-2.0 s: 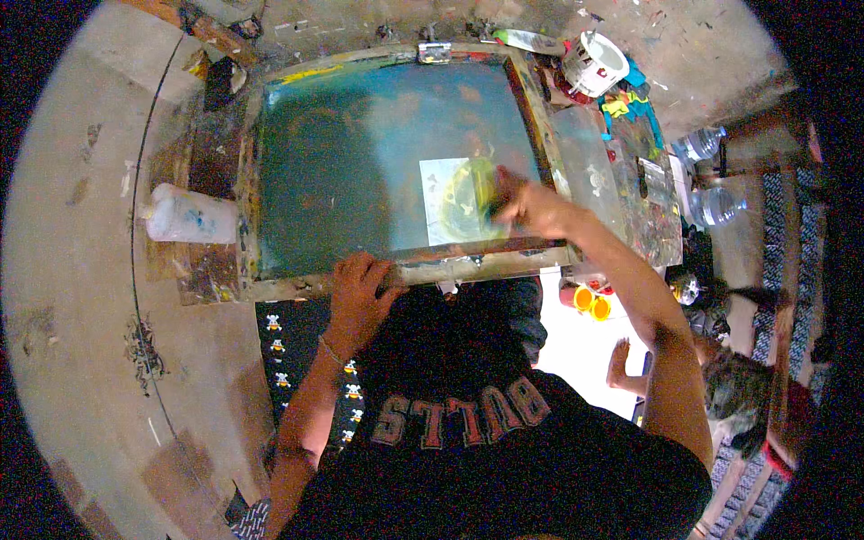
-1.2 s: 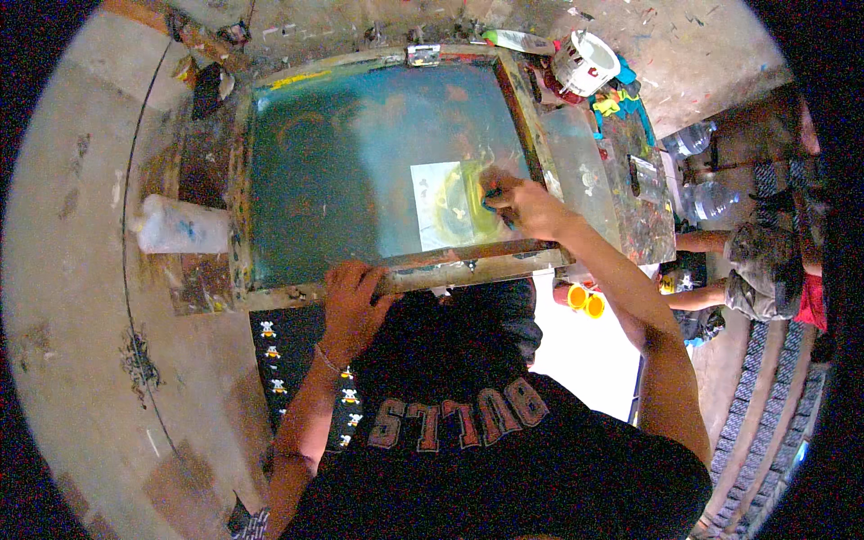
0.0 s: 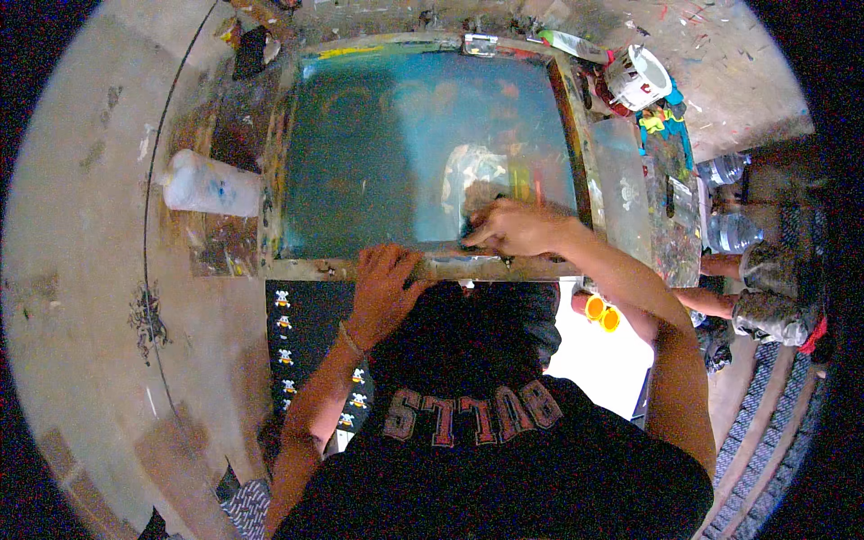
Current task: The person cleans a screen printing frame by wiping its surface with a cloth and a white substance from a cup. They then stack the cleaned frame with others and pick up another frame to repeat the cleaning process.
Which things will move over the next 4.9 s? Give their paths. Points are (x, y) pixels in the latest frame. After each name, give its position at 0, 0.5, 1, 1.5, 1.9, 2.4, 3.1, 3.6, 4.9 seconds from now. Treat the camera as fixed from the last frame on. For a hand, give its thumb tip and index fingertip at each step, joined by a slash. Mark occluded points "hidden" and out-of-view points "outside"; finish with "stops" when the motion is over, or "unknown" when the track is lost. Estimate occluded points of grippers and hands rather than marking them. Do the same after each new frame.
small stained green rag: (473, 229) (472, 203) (517, 212) (533, 202) (522, 172) (525, 155) (537, 181) (522, 173) (478, 229)
right hand: (491, 230)/(461, 233) (504, 223)/(483, 227) (529, 227)/(514, 222) (538, 232)/(528, 203) (541, 190)/(521, 166) (539, 187)/(516, 165) (557, 222)/(532, 201) (528, 216)/(505, 200) (499, 225)/(474, 228)

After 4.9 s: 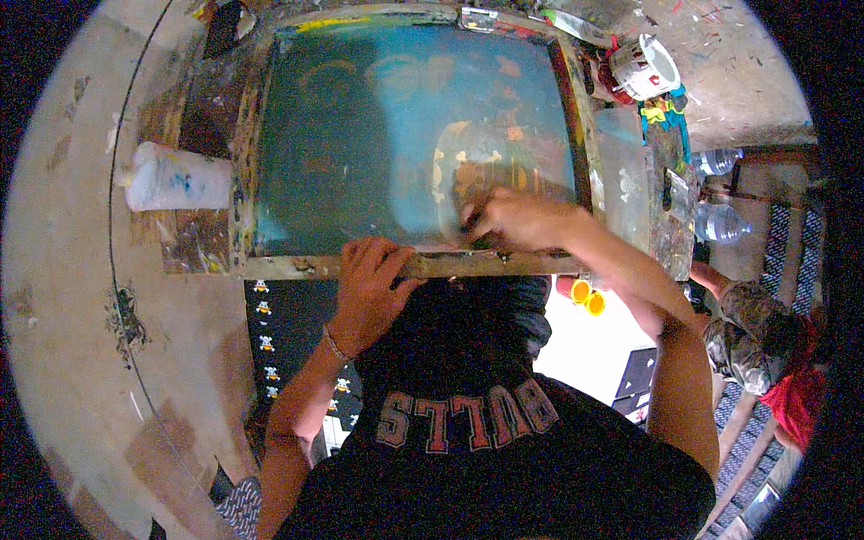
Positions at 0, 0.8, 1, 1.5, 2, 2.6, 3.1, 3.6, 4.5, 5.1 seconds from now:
wooden screen printing frame with blue mesh: (419, 138) (430, 137) (433, 137) (435, 138) (437, 137) (463, 141) (461, 128) (462, 129) (455, 127) (462, 132)
small stained green rag: (470, 219) (520, 217) (530, 163) (510, 202) (514, 148) (506, 289) hidden hidden hidden hidden
left hand: (417, 282)/(410, 250) (411, 279)/(402, 249) (410, 280)/(402, 248) (412, 281)/(403, 249) (412, 278)/(402, 247) (413, 268)/(401, 230) (408, 267)/(392, 228) (408, 270)/(395, 232) (411, 270)/(400, 229) (413, 271)/(402, 229)
right hand: (493, 215)/(465, 217) (546, 222)/(522, 220) (541, 197)/(520, 189) (525, 191)/(502, 187) (518, 181)/(501, 175) (514, 288)/(502, 277) (513, 178)/(531, 155) (507, 176)/(523, 152) (477, 166)/(490, 140) (479, 199)/(486, 170)

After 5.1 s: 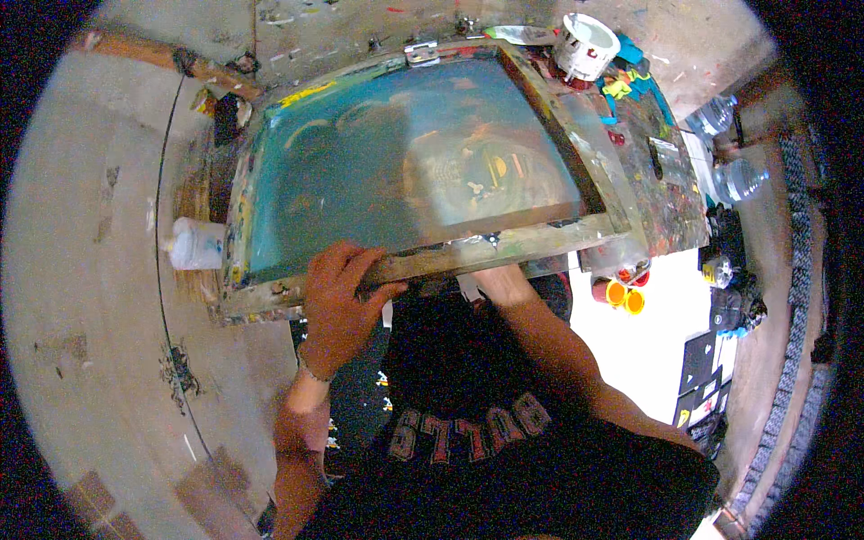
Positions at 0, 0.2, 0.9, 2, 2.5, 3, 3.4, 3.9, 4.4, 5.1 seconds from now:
wooden screen printing frame with blue mesh: (410, 162) (412, 161) (414, 159) (436, 167) (428, 159) (416, 168) (421, 159) (402, 173) stops
small stained green rag: hidden hidden hidden (646, 218) (652, 123) stops
bright teal cloth: (629, 51) (629, 51) (629, 51) (629, 51) (629, 51) (614, 41) (679, 2) (546, 99) (501, 155) (460, 222)
left hand: (399, 287)/(379, 252) (395, 286)/(377, 253) (394, 289)/(372, 255) (382, 296)/(365, 266) (380, 302)/(366, 287) (377, 317)/(371, 289) (386, 304)/(375, 278) (413, 296)/(396, 269) stops
right hand: (467, 219)/(469, 193) (499, 221)/(488, 203) (501, 188)/(497, 174) (654, 231)/(651, 231) (625, 82)/(630, 78) (628, 51)/(633, 53) outside (537, 20)/(532, 15) (531, 180)/(512, 156) (494, 218)/(475, 215)

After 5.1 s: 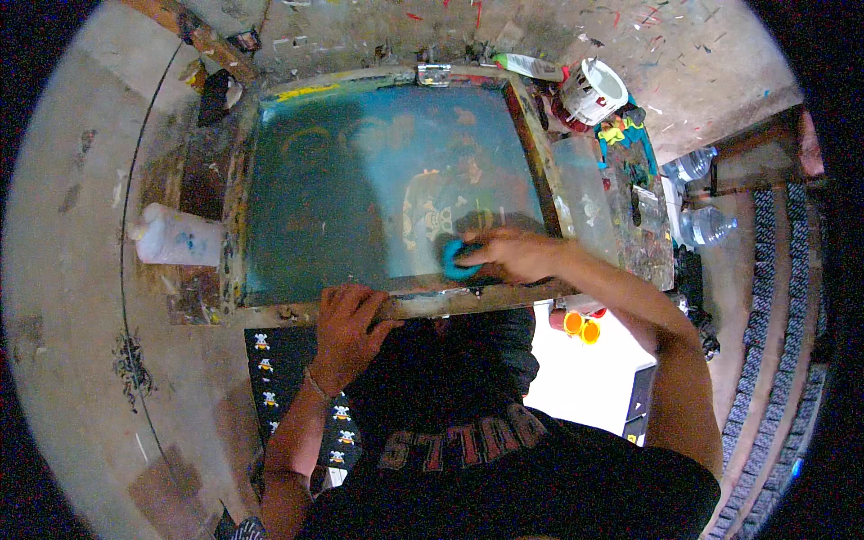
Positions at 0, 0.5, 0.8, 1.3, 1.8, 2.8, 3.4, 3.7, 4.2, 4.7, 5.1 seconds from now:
bright teal cloth: (462, 258) (484, 189) (410, 257) (420, 272) (487, 229) (428, 222) (516, 227) (475, 243) (469, 226) (518, 216) (602, 257)
right hand: (483, 250)/(463, 243) (479, 197)/(473, 179) (436, 263)/(419, 254) (439, 268)/(425, 258) (483, 224)/(472, 212) (425, 217)/(420, 202) (507, 216)/(501, 195) (486, 244)/(471, 225) (450, 218)/(441, 202) (508, 194)/(502, 176) (577, 247)/(576, 247)

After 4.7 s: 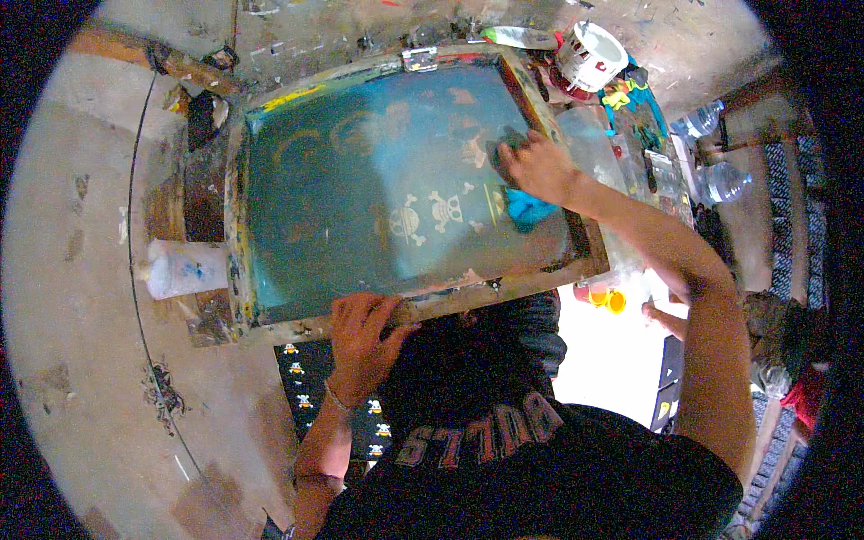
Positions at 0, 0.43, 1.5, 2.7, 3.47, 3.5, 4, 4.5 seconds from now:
wooden screen printing frame with blue mesh: (398, 185) (404, 187) (423, 176) (422, 170) (420, 170) (420, 169) (419, 165) (407, 173)
bright teal cloth: (527, 202) (611, 241) hidden (442, 249) hidden hidden hidden hidden
left hand: (412, 328)/(396, 299) (411, 323)/(394, 295) (389, 314)/(362, 279) (367, 265)/(332, 226) (386, 306)/(358, 268) (385, 306)/(358, 268) (386, 311)/(360, 275) (401, 322)/(373, 287)
right hand: (515, 175)/(507, 157) (592, 231)/(592, 229) (487, 163)/(469, 149) (448, 279)/(437, 263) unknown

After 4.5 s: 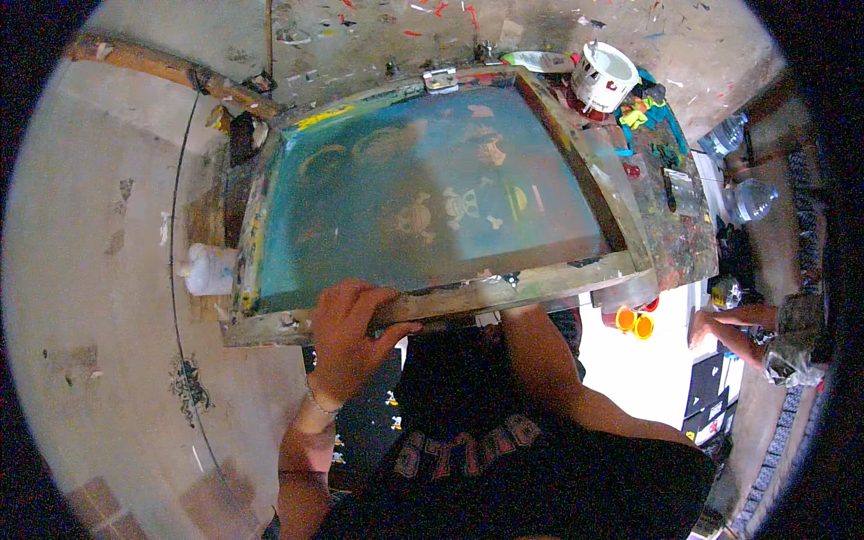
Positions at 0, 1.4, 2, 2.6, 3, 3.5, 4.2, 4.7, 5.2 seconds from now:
wooden screen printing frame with blue mesh: (425, 192) (438, 200) (479, 152) (501, 122) (464, 125) (468, 120) (482, 132) (465, 124) (485, 114)
bright teal cloth: hidden hidden (518, 277) (677, 260) (522, 178) (493, 251) (647, 275) (697, 253) (677, 248)
translucent plastic sheet with skull print: (616, 196) (616, 196) (616, 196) (616, 196) (616, 196) (616, 196) (604, 234) (502, 256) (502, 256)
left hand: (416, 328)/(391, 293) (420, 328)/(402, 301) (338, 229)/(314, 195) (325, 196)/(299, 165) (328, 197)/(302, 163) (315, 210)/(292, 169) (307, 216)/(286, 188) (290, 216)/(270, 185) (282, 215)/(258, 175)

